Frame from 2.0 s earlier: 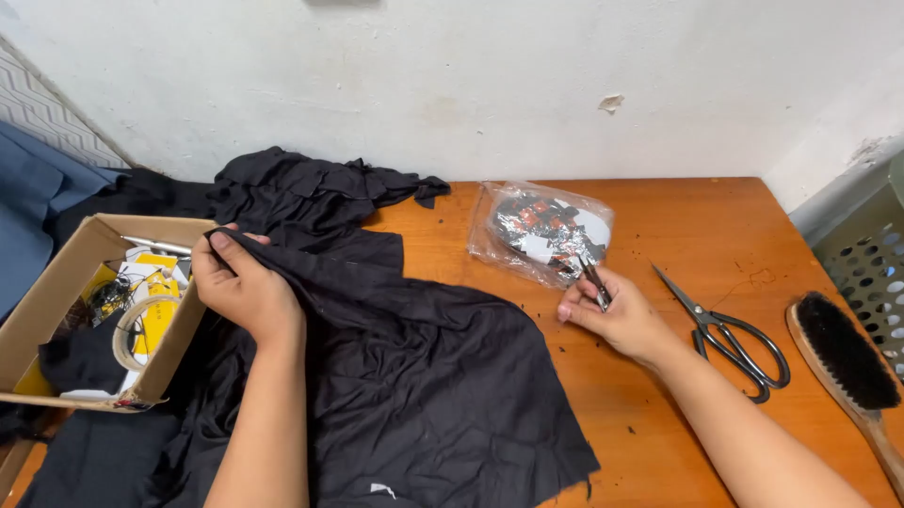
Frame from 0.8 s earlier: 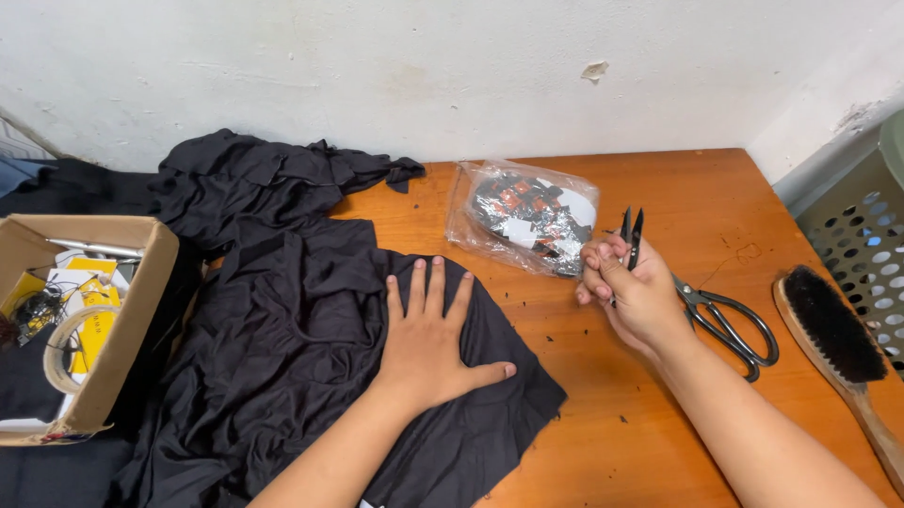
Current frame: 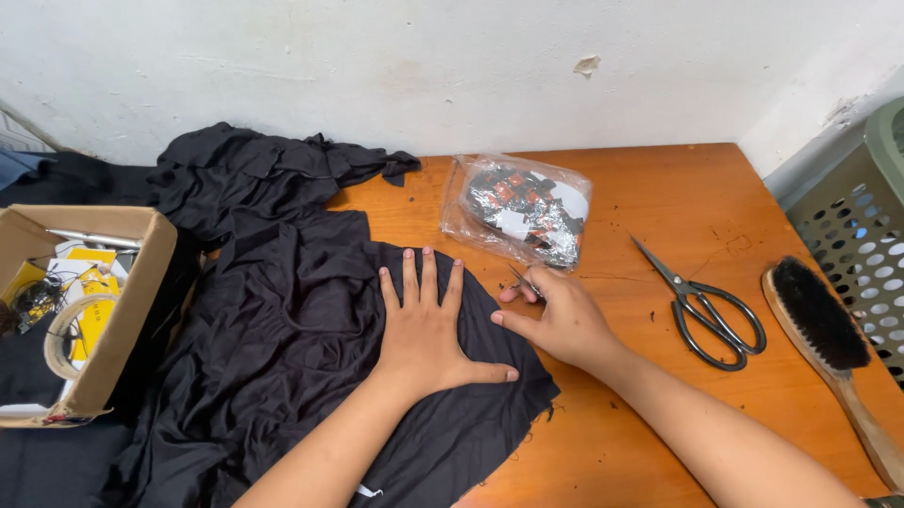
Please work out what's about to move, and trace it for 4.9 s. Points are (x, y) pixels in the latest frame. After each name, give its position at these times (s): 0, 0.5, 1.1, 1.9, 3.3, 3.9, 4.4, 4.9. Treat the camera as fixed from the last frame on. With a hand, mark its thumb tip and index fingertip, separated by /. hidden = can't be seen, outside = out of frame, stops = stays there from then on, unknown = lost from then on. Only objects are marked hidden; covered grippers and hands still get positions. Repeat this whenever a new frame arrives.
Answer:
black fabric piece: (325, 370) (325, 374) (336, 375) (320, 360) (328, 365) (289, 454) (392, 340) (411, 319)
small black thread snips: (530, 285) (556, 276) (536, 295) (558, 283) (706, 240) (737, 455) outside outside
left hand: (516, 376)/(458, 258) (515, 381)/(457, 260) (533, 420)/(481, 275) (481, 310)/(492, 274) outside outside (388, 8)/outside (488, 464)/(470, 357)
right hand: (496, 317)/(537, 305) (523, 302)/(561, 293) (511, 311)/(543, 310) (526, 292)/(566, 301) (679, 233)/(698, 234) (687, 460)/(697, 459) unknown

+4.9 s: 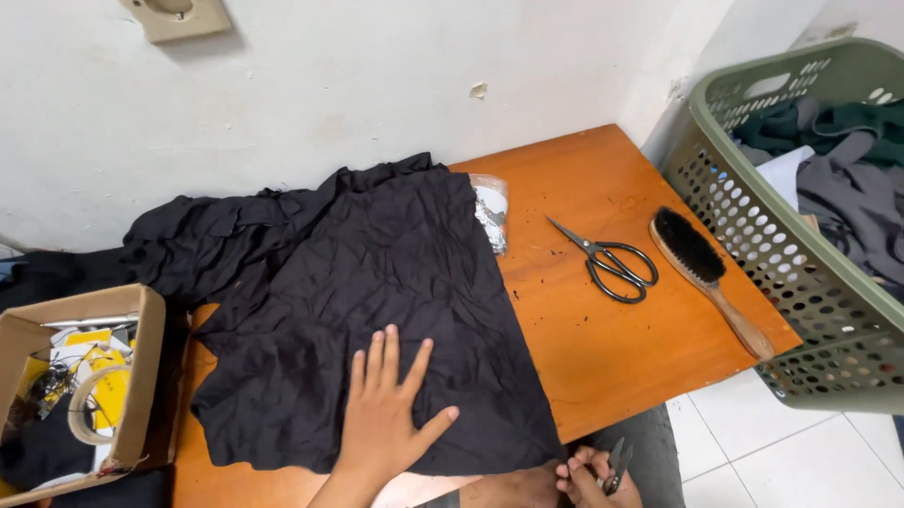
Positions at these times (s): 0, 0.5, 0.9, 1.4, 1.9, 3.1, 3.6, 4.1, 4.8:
black fabric piece: (379, 317) (381, 342) (383, 345) (394, 348) (405, 357) (400, 361) (412, 364) (417, 365) (421, 363)
small black thread snips: (616, 468) (595, 497) (596, 461) (614, 471) (634, 492) outside outside stops
left hand: (461, 411)/(429, 335) outside (520, 473)/(518, 465) (529, 494)/outside (569, 495)/outside (549, 475)/(553, 493) (570, 492)/outside (568, 489)/outside (571, 489)/(571, 504)
right hand: (571, 459)/(597, 473) (559, 483)/(581, 502) (555, 464)/(591, 482) (572, 469)/(603, 491) (597, 489)/(612, 506) (595, 500)/outside outside stops

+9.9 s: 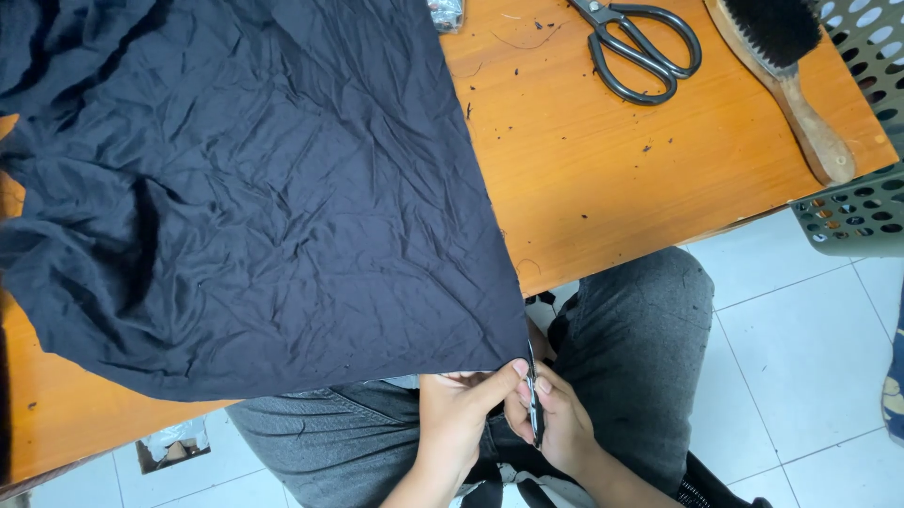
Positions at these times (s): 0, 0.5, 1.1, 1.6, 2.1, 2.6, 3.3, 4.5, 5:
left hand: (525, 360)/(517, 384) (524, 361)/(517, 387) (524, 362)/(518, 383) (523, 363)/(515, 385) (523, 366)/(515, 381) (510, 355)/(507, 360) (517, 360)/(517, 381) (519, 365)/(518, 398) (521, 366)/(522, 396)

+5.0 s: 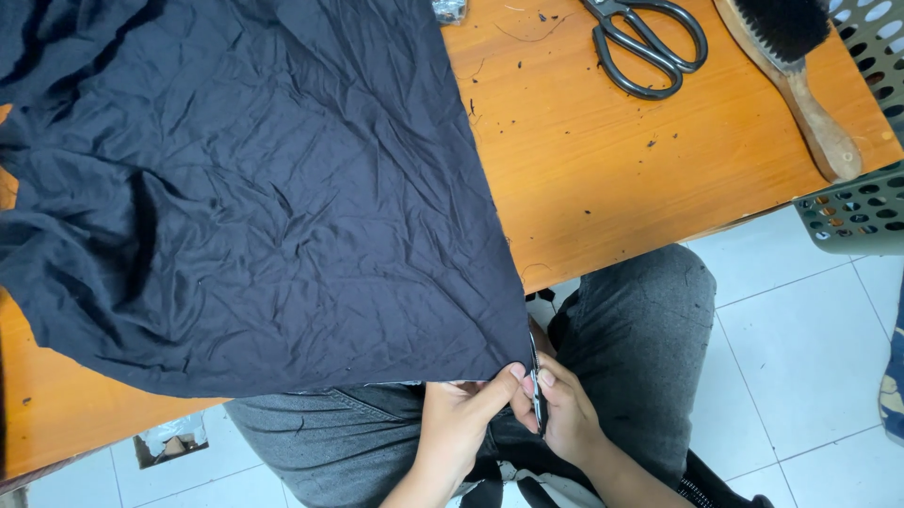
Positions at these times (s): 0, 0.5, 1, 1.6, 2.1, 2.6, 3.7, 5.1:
left hand: (522, 363)/(524, 394) (522, 365)/(526, 400) (521, 369)/(525, 408) (523, 374)/(525, 414) (522, 376)/(527, 417) (523, 378)/(527, 412) (528, 386)/(533, 409) (531, 391)/(536, 414)
right hand: (536, 374)/(531, 404) (535, 372)/(527, 403) (539, 371)/(524, 407) (541, 371)/(528, 402) (539, 370)/(524, 398) (540, 369)/(532, 399) (542, 367)/(505, 371) (545, 364)/(503, 345)

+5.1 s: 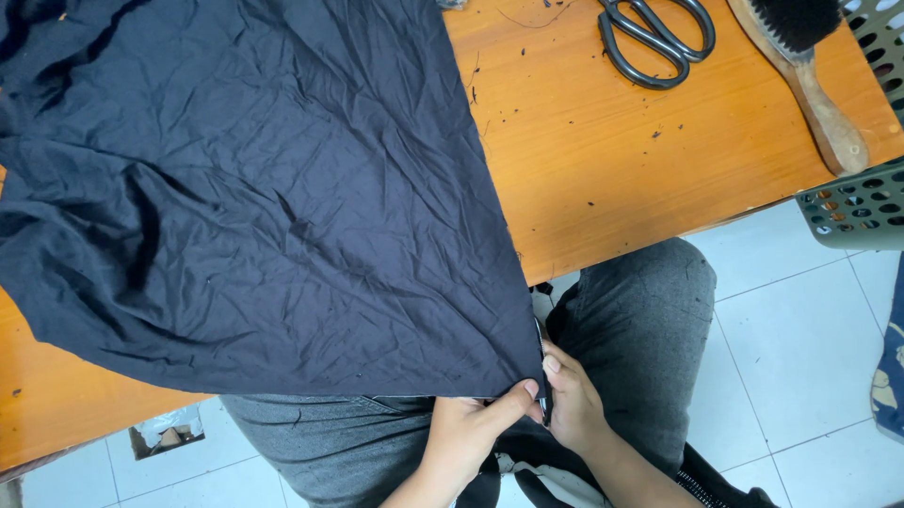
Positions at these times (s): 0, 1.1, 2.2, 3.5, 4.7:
left hand: (532, 385)/(537, 408) (533, 392)/(540, 397) (534, 398)/(542, 389) (535, 402)/(537, 375) (535, 406)/(535, 373)
right hand: (546, 358)/(503, 339) (546, 356)/(506, 351) (547, 357)/(510, 362) (550, 358)/(506, 345) (550, 355)/(506, 346)

